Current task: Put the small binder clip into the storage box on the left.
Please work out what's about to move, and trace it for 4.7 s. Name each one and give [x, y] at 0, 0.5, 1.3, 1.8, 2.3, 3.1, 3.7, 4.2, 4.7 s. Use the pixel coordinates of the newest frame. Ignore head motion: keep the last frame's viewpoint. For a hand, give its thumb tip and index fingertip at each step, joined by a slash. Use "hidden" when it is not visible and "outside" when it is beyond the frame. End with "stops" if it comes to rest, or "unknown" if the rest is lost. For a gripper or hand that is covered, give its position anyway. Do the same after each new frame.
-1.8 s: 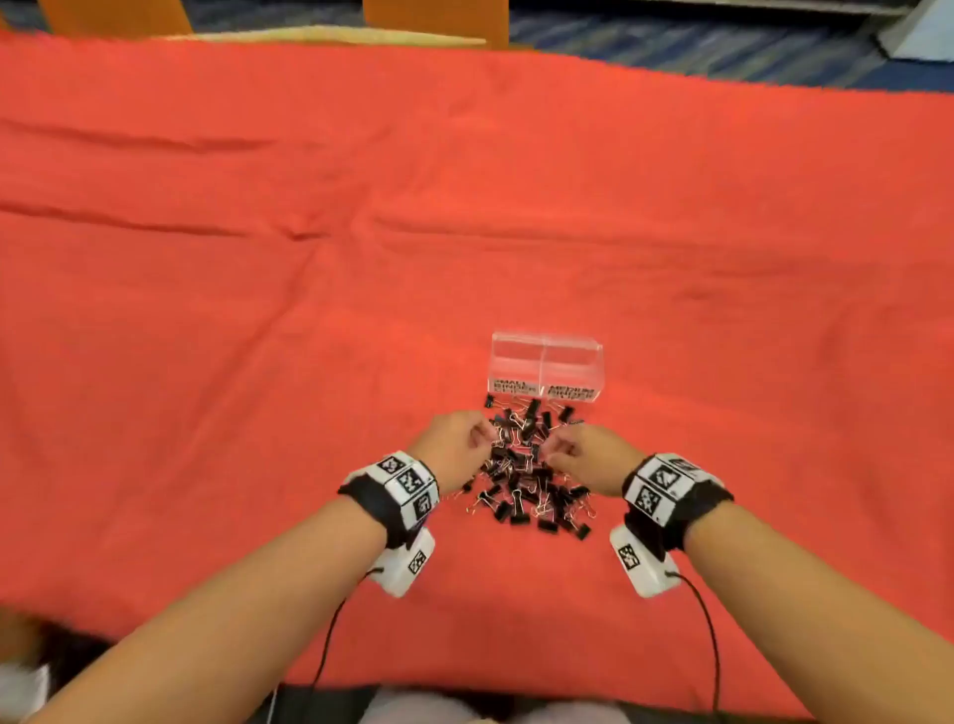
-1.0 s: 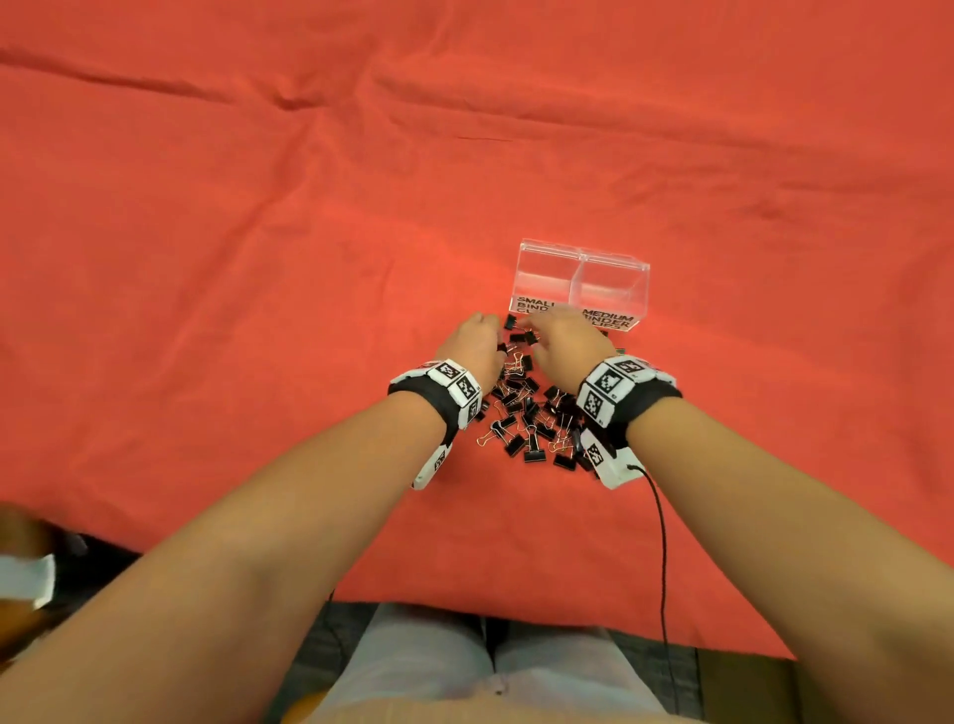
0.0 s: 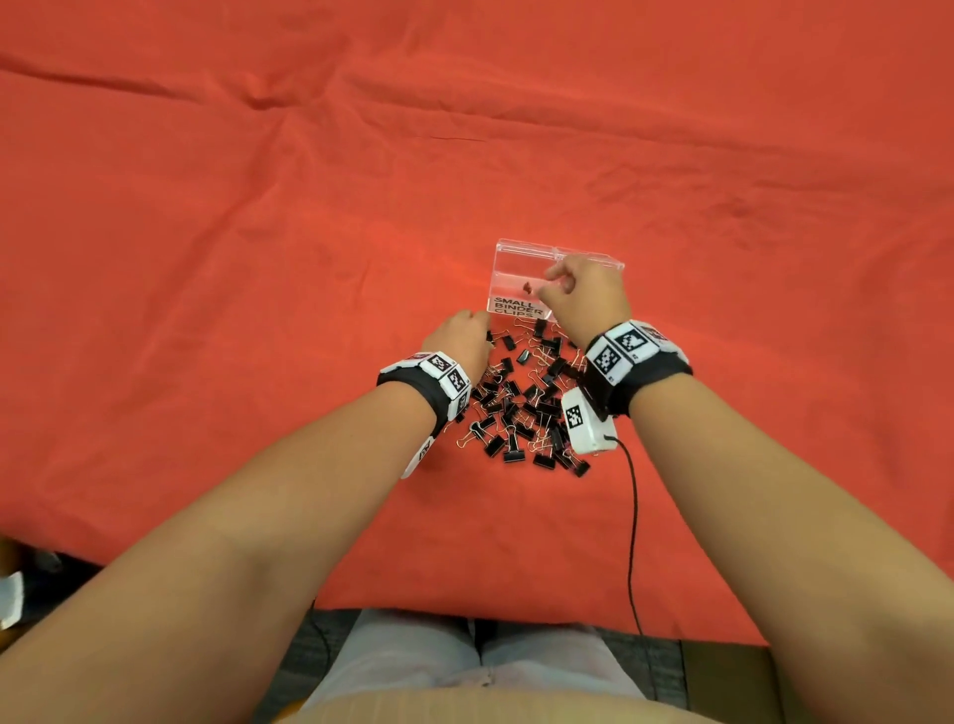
small black binder clip: [528, 288] [500, 292] [500, 292] [500, 292] hidden hidden hidden hidden hidden
small black binder clip: hidden hidden hidden hidden [437, 366] [448, 386] [499, 285] hidden hidden
small black binder clip: hidden hidden hidden hidden [513, 354] [534, 274] hidden hidden hidden
small black binder clip: hidden hidden hidden hidden hidden hidden hidden [538, 347] [564, 358]
left hand: [488, 340]/[483, 324] [491, 333]/[488, 331] [457, 368]/[462, 366] [483, 374]/[477, 362] [441, 370]/[444, 348] [449, 394]/[443, 388] [495, 295]/[498, 281] [515, 309]/[518, 305] [496, 369]/[494, 360]
right hand: [544, 284]/[545, 279] [525, 364]/[532, 359] [500, 341]/[514, 349] [532, 341]/[532, 334] [509, 364]/[510, 337] [526, 282]/[526, 275] [517, 367]/[516, 354] [547, 351]/[541, 349] [579, 364]/[552, 343]

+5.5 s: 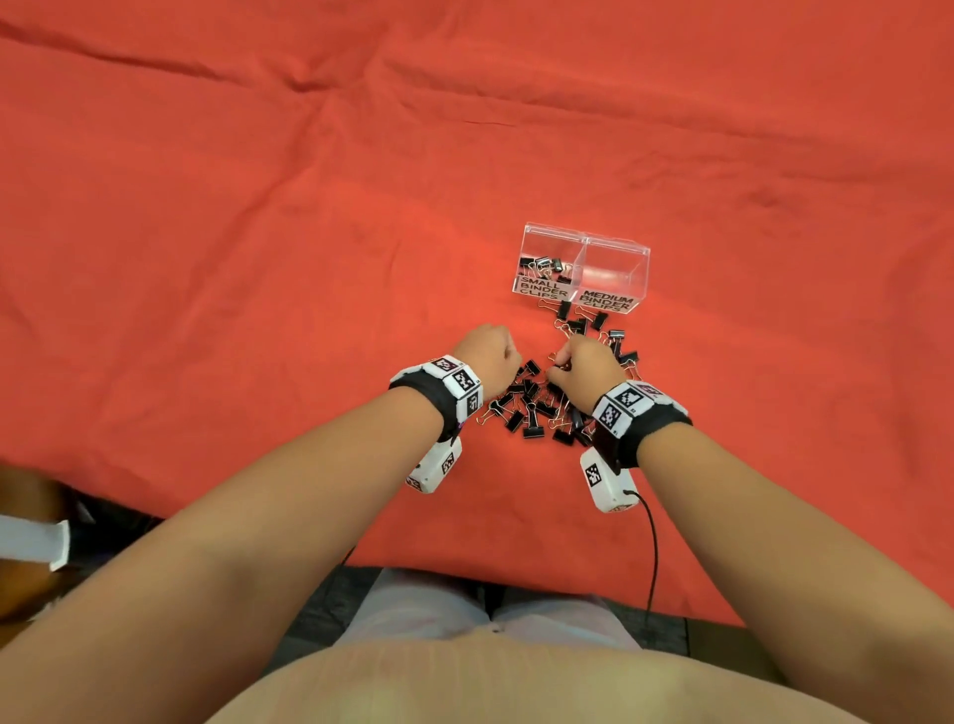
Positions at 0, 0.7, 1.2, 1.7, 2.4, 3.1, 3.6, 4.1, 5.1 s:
left hand: [508, 348]/[509, 360] [515, 374]/[508, 371] [483, 364]/[496, 354] [497, 368]/[497, 355] [548, 260]/[561, 257] [517, 372]/[520, 358] [448, 334]/[471, 332] [473, 395]/[463, 377] [469, 383]/[465, 372]
right hand: [556, 367]/[563, 371] [549, 360]/[560, 357] [580, 255]/[580, 252] [583, 267]/[570, 262] [560, 363]/[556, 361] [553, 345]/[550, 349] [538, 370]/[541, 367] [556, 248]/[543, 250] [518, 345]/[512, 342]

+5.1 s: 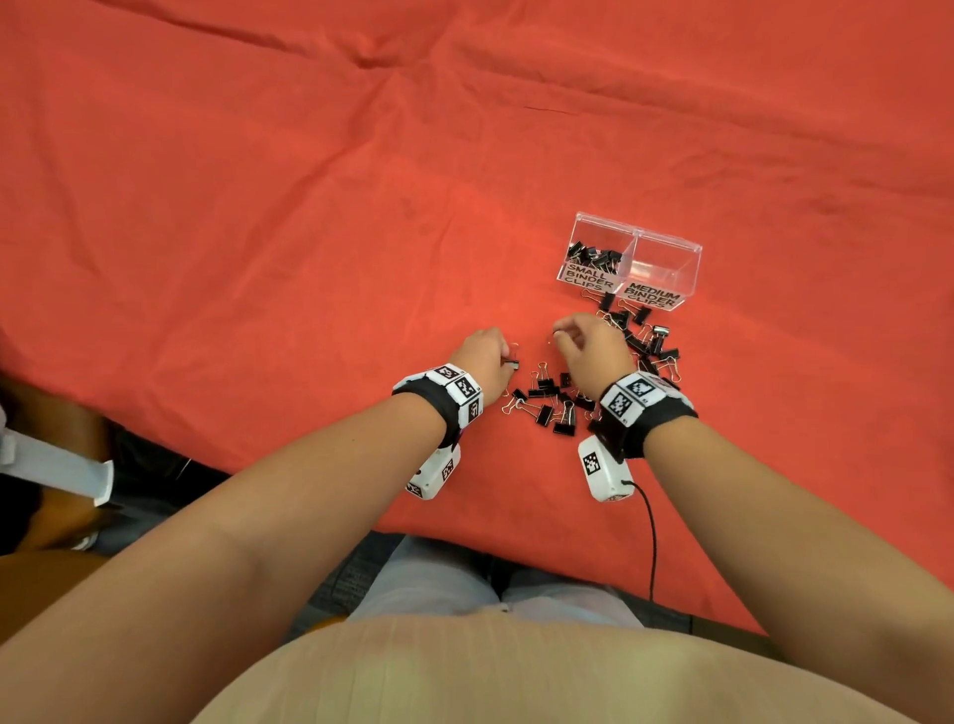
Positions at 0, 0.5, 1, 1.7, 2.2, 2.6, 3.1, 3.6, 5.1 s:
small black binder clip: [511, 360] [524, 363] [532, 352] hidden hidden hidden hidden hidden hidden
small black binder clip: hidden hidden [568, 377] [634, 283] hidden hidden hidden hidden hidden
left hand: [508, 365]/[504, 354] [529, 366]/[515, 356] [534, 354]/[531, 348] [597, 243]/[613, 252] [508, 356]/[520, 352] [502, 392]/[501, 376] [510, 390]/[514, 373] [511, 393]/[513, 386] [521, 352]/[523, 344]
right hand: [561, 331]/[554, 328] [594, 345]/[583, 353] [563, 377]/[576, 379] [644, 278]/[637, 289] [607, 253]/[593, 237] [541, 380]/[558, 376] [559, 370]/[563, 370] [552, 384]/[565, 370] [591, 325]/[588, 340]

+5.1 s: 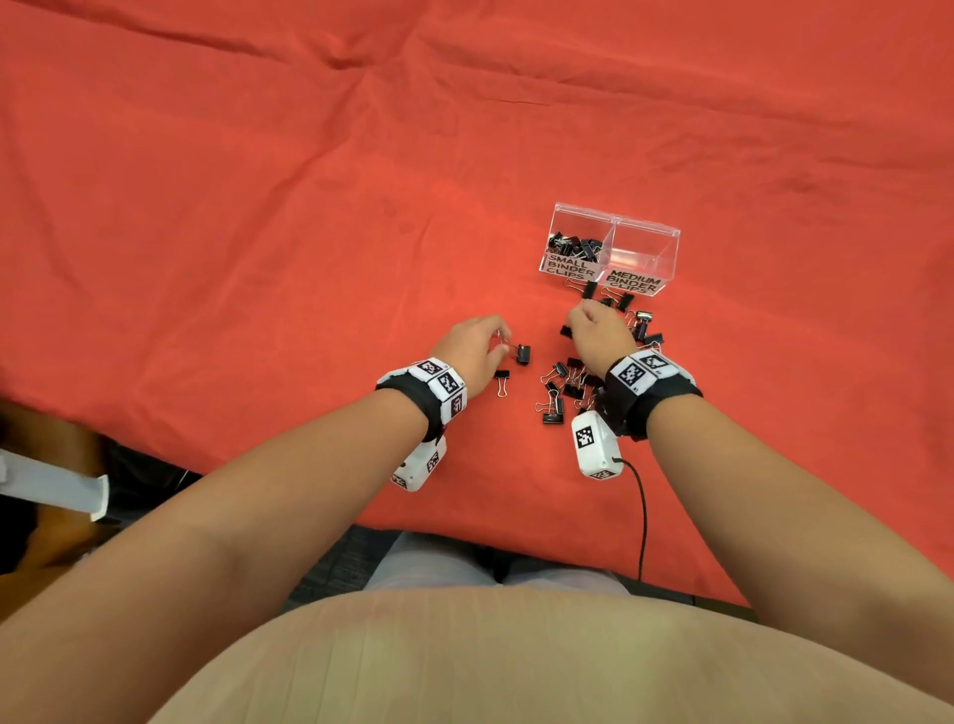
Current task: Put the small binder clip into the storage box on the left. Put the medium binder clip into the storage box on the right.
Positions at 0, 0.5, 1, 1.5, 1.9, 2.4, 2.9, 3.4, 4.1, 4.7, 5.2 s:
small black binder clip: [566, 331] [592, 249] hidden hidden hidden hidden hidden hidden hidden hidden hidden
small black binder clip: [502, 376] [505, 371] [511, 311] [579, 233] hidden hidden hidden hidden hidden hidden hidden
small black binder clip: hidden hidden hidden [554, 381] [554, 381] [554, 381] [554, 381] [555, 381] [540, 359] [578, 224] hidden
small black binder clip: hidden hidden hidden hidden hidden hidden hidden hidden [557, 403] [618, 294] [580, 229]
left hand: [506, 345]/[508, 336] [507, 383]/[500, 360] [524, 313]/[511, 309] [579, 234]/[579, 215] [563, 317]/[572, 318] [580, 371]/[584, 361] [551, 350]/[556, 330] [554, 387]/[553, 362] [537, 365]/[541, 353] [577, 232]/[577, 228] [558, 320]/[570, 317]
right hand: [574, 314]/[572, 329] [610, 256]/[594, 257] [590, 263]/[575, 260] [564, 374]/[560, 361] [619, 319]/[611, 311] [622, 371]/[628, 382] [619, 383]/[616, 380] [597, 395]/[593, 391] [554, 410]/[565, 401] [620, 298]/[623, 300] [596, 234]/[600, 216]

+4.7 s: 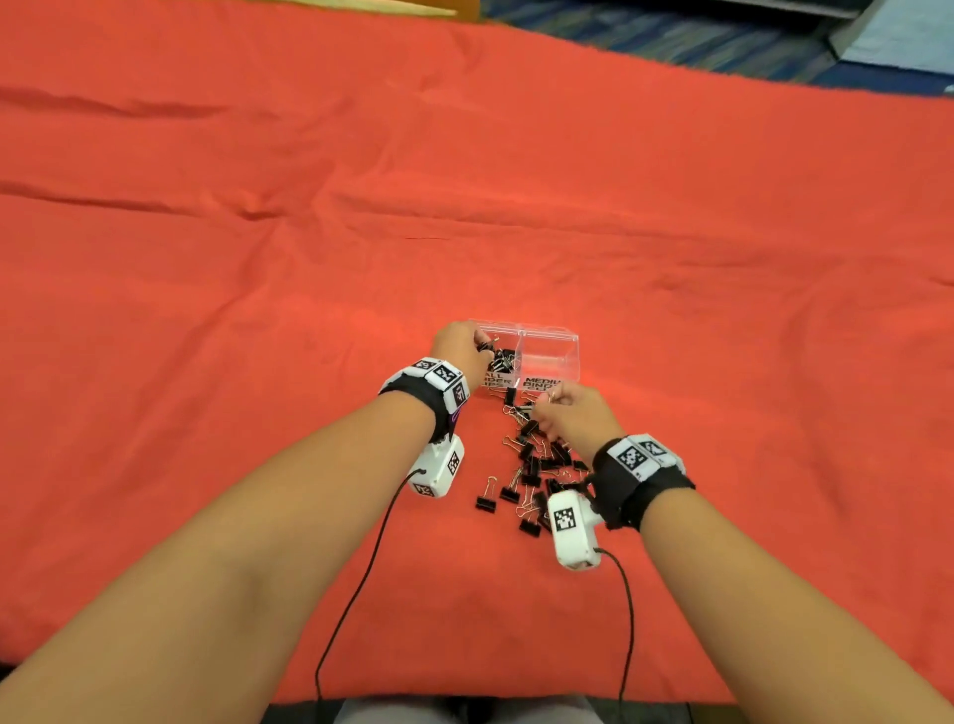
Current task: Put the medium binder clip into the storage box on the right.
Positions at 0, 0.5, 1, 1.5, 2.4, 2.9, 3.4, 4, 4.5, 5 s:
small black binder clip: [532, 405] [490, 347] hidden hidden hidden hidden hidden hidden hidden hidden
small black binder clip: hidden hidden hidden hidden [557, 523] [616, 486] hidden hidden hidden hidden
left hand: [487, 350]/[487, 346] [483, 434]/[494, 428] [478, 491]/[485, 479] [524, 519]/[527, 496] [535, 525]/[532, 514] [550, 498]/[550, 482] [547, 498]/[546, 489] [481, 362]/[486, 358] [480, 403]/[491, 396] [524, 480]/[527, 451]
right hand: [534, 408]/[538, 410] [505, 351]/[506, 333] [567, 508]/[567, 507] [578, 495]/[570, 483] [552, 533]/[558, 518] [621, 480]/[607, 470] [588, 460]/[595, 465] [578, 400]/[577, 411] [523, 357]/[511, 344] [561, 471]/[557, 447]

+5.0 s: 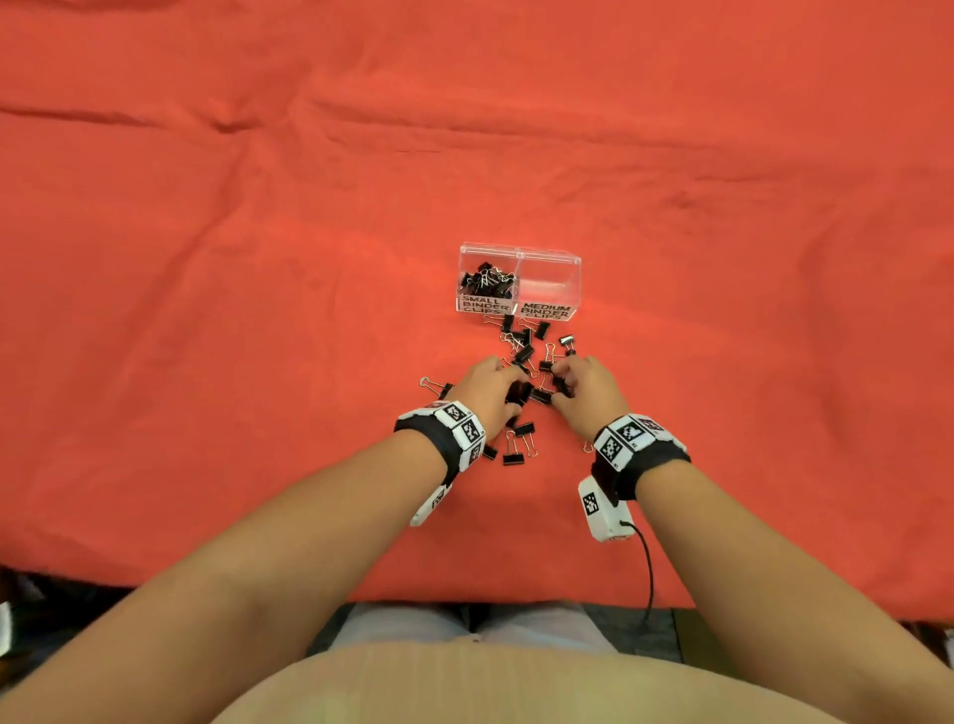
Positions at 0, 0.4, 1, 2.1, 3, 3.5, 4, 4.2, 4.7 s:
small black binder clip: hidden hidden hidden hidden hidden hidden [508, 342] [469, 346] hidden
left hand: [519, 407]/[523, 379] [475, 374]/[482, 366] [502, 408]/[504, 396] [544, 406]/[554, 388] [524, 393]/[534, 383] [520, 373]/[528, 339] [505, 349]/[507, 336] [459, 349]/[468, 338] [519, 348]/[531, 324]
right hand: [557, 398]/[554, 375] [572, 386]/[561, 380] [559, 393]/[550, 389] [571, 389]/[563, 384] [605, 410]/[602, 417] [574, 378]/[568, 368] [557, 376]/[547, 361] [546, 362]/[525, 332] [565, 354]/[557, 351]

